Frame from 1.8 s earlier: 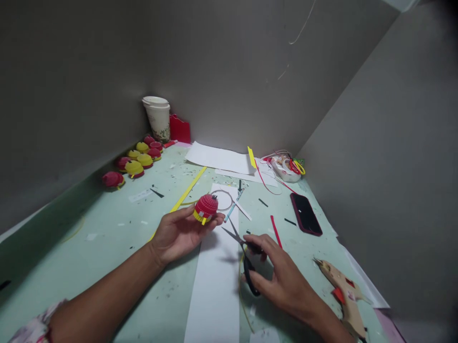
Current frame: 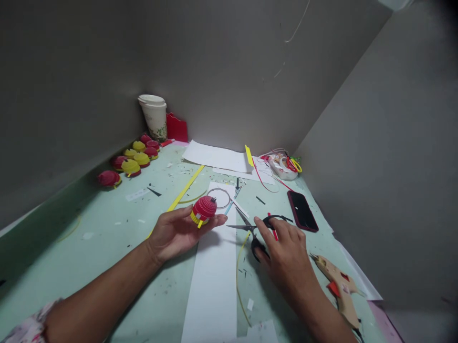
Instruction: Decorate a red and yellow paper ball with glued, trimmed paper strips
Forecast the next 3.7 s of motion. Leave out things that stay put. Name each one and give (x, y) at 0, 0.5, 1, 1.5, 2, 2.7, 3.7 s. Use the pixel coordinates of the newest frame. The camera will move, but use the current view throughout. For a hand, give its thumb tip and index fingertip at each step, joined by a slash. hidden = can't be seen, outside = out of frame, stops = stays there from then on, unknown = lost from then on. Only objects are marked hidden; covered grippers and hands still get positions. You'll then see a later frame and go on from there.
red and yellow paper ball: (203, 210) (200, 204) (198, 204) (201, 209) (218, 221) (219, 217) (219, 221)
black-handled scissors: (255, 230) (251, 236) (257, 237) (244, 245) (265, 235) (238, 258) (252, 245)
left hand: (199, 211)/(210, 203) (196, 206)/(206, 196) (196, 205)/(212, 200) (197, 207)/(211, 206) (211, 224)/(223, 216) (220, 225)/(219, 213) (218, 225)/(222, 211)
right hand: (264, 243)/(255, 221) (258, 250)/(252, 225) (254, 249)/(246, 229) (255, 248)/(232, 245) (264, 241)/(252, 227) (240, 267)/(225, 259) (265, 259)/(248, 240)

